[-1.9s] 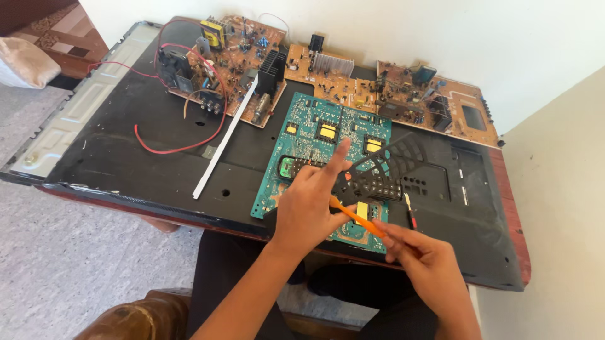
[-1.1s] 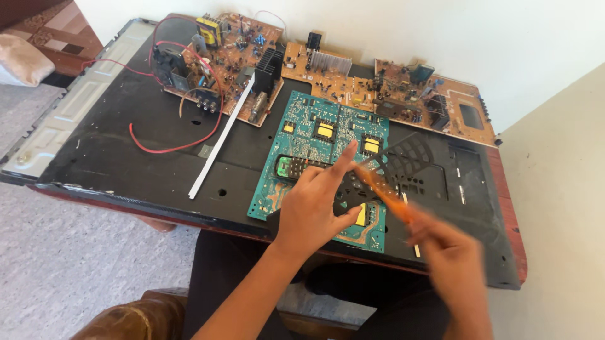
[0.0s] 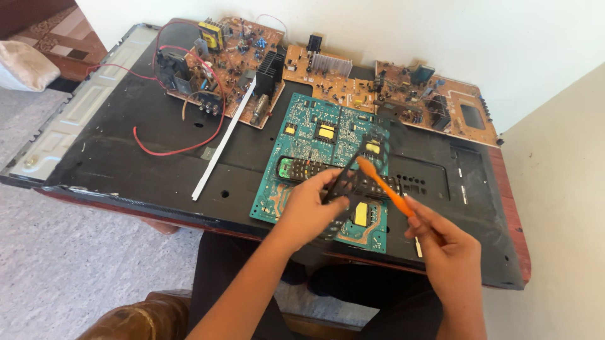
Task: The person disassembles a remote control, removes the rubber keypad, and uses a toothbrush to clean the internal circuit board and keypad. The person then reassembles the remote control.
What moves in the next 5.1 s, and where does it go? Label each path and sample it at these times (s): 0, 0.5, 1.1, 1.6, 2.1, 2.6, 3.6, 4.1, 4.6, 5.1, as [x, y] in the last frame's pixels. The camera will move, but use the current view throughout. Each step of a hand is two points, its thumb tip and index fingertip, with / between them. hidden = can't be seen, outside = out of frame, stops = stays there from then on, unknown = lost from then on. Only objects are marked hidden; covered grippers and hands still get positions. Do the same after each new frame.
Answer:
orange toothbrush: [392, 195] [369, 215] [456, 189] [438, 215] [451, 225] stops
black remote front cover with button holes: [346, 186] [317, 157] [300, 151] [315, 159] [345, 217] [336, 167] [343, 167] [297, 140] [339, 185] [340, 213]
black rubber keypad: [340, 178] [340, 178] [340, 178] [340, 178] [340, 178] [340, 178] [338, 172] [359, 206] [325, 225] [326, 229]
left hand: [351, 200]/[353, 172] [305, 148]/[314, 130] [286, 146]/[294, 128] [296, 158]/[307, 143] [354, 244]/[348, 202] [333, 196]/[324, 166] [339, 211]/[322, 157] [304, 161]/[311, 134] [323, 188]/[359, 190] [348, 217]/[358, 215]
right hand: [414, 220]/[415, 199] [395, 240]/[385, 215] [460, 218]/[462, 206] [441, 231]/[448, 219] [412, 211]/[401, 195] [395, 187]/[408, 177] [395, 165]/[399, 154] [425, 176]/[420, 160] [391, 170]/[393, 164] [362, 186]/[377, 159]

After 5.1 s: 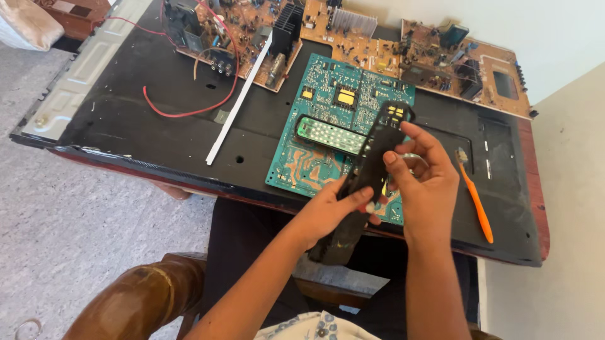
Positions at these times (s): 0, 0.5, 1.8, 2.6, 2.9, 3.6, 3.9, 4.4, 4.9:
black remote front cover with button holes: [361, 184] [360, 187] [331, 167] [333, 161] [338, 172] [344, 179] stops
black rubber keypad: [364, 196] [364, 201] [338, 166] [340, 168] [340, 174] [344, 177] [345, 177] stops
remote back shell with green circuit board: [354, 144] [354, 144] [364, 138] [367, 144] stops
left hand: [370, 188]/[379, 187] [371, 187]/[372, 186] [293, 127]/[296, 125] [301, 133]/[303, 133] [311, 136]/[310, 135] [291, 136]/[291, 126] [292, 142]/[295, 132] [289, 144]/[296, 127] [288, 144]/[301, 133]
right hand: [387, 156]/[405, 127] [393, 145]/[405, 138] [362, 155]/[366, 133] [327, 185]/[336, 148] [316, 173]/[313, 145] [306, 167]/[311, 140] [305, 161]/[309, 138] [302, 162]/[308, 138] [291, 165]/[292, 147]

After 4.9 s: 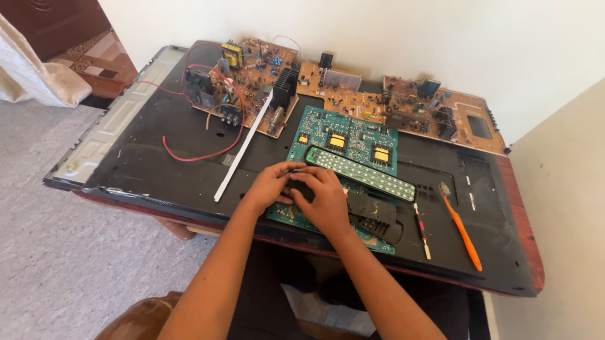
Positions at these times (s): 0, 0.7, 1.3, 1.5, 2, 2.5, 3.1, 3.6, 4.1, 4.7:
left hand: [290, 175]/[302, 166] [287, 173]/[297, 164] [290, 176]/[298, 165] [285, 175]/[297, 166] [291, 178]/[297, 167] [294, 177]/[297, 169] [295, 178]/[298, 168] [295, 178]/[296, 166] [299, 184]/[298, 168] [296, 178]/[297, 166]
right hand: [293, 192]/[294, 176] [304, 175]/[302, 165] [311, 169]/[308, 167] [296, 185]/[300, 174] [296, 185]/[300, 171] [296, 186]/[301, 169] [299, 172]/[302, 174] [305, 175]/[303, 174] [304, 178]/[304, 174] [304, 201]/[304, 179]

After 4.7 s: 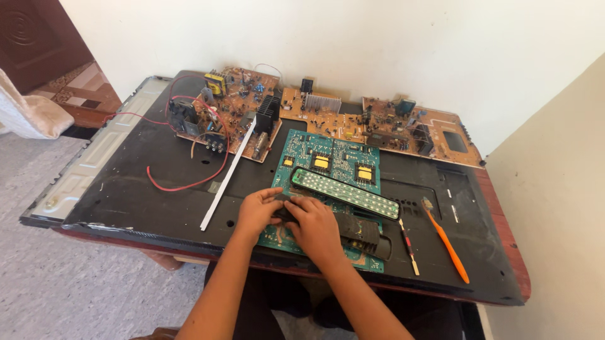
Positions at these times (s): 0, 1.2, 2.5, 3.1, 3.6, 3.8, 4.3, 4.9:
black remote front cover with button holes: [338, 228] [309, 257] stops
black rubber keypad: [338, 224] [309, 250] stops
left hand: [281, 202]/[281, 190] [302, 203]/[302, 195] [311, 201]/[317, 199] [309, 202]/[316, 200] [306, 199]/[312, 198] [310, 198]/[317, 201] [309, 198]/[314, 197] [311, 198]/[311, 196]
right hand: [290, 225]/[288, 202] [320, 210]/[315, 204] [328, 206]/[322, 201] stops

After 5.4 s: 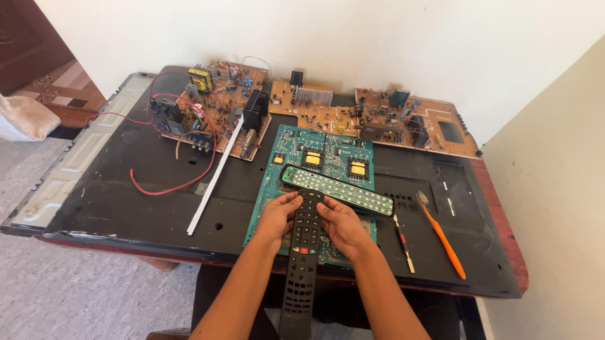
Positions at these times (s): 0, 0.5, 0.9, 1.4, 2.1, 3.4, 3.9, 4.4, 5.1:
left hand: [300, 198]/[305, 197] [302, 197]/[307, 196] [298, 196]/[299, 194] [297, 196]/[304, 200] [290, 192]/[296, 188] [295, 195]/[293, 187] [293, 194]/[298, 191] stops
right hand: [319, 204]/[312, 199] [318, 205]/[309, 200] [318, 201]/[311, 197] [317, 202]/[312, 197] [315, 197]/[311, 195] [318, 198]/[313, 197] [312, 205]/[308, 197] [310, 205]/[303, 199] [306, 207]/[304, 196]

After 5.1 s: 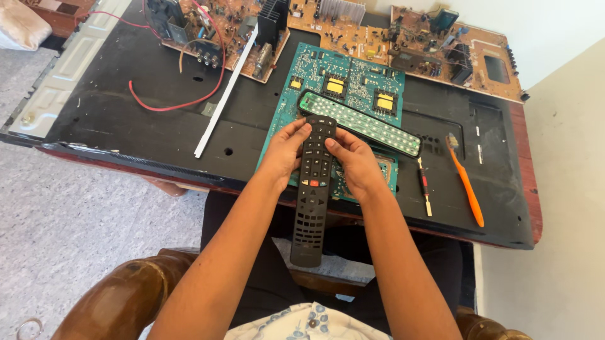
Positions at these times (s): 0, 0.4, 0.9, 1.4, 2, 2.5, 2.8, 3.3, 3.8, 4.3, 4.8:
left hand: [309, 126]/[313, 123] [309, 126]/[313, 123] [308, 124]/[309, 120] [306, 123]/[309, 119] [306, 122]/[309, 118] [312, 125]/[302, 116] [315, 124]/[314, 126] [320, 125]/[316, 121] [320, 144]/[312, 145] [313, 140]/[317, 143] [320, 145]/[319, 151]
right hand: [327, 142]/[324, 130] [330, 143]/[332, 127] [325, 144]/[330, 128] [320, 150]/[324, 139] [320, 147]/[325, 132] [325, 150]/[335, 129] [327, 149]/[332, 129] [331, 150]/[330, 123] [331, 149]/[331, 125] [329, 146]/[332, 118] [332, 143]/[334, 118]

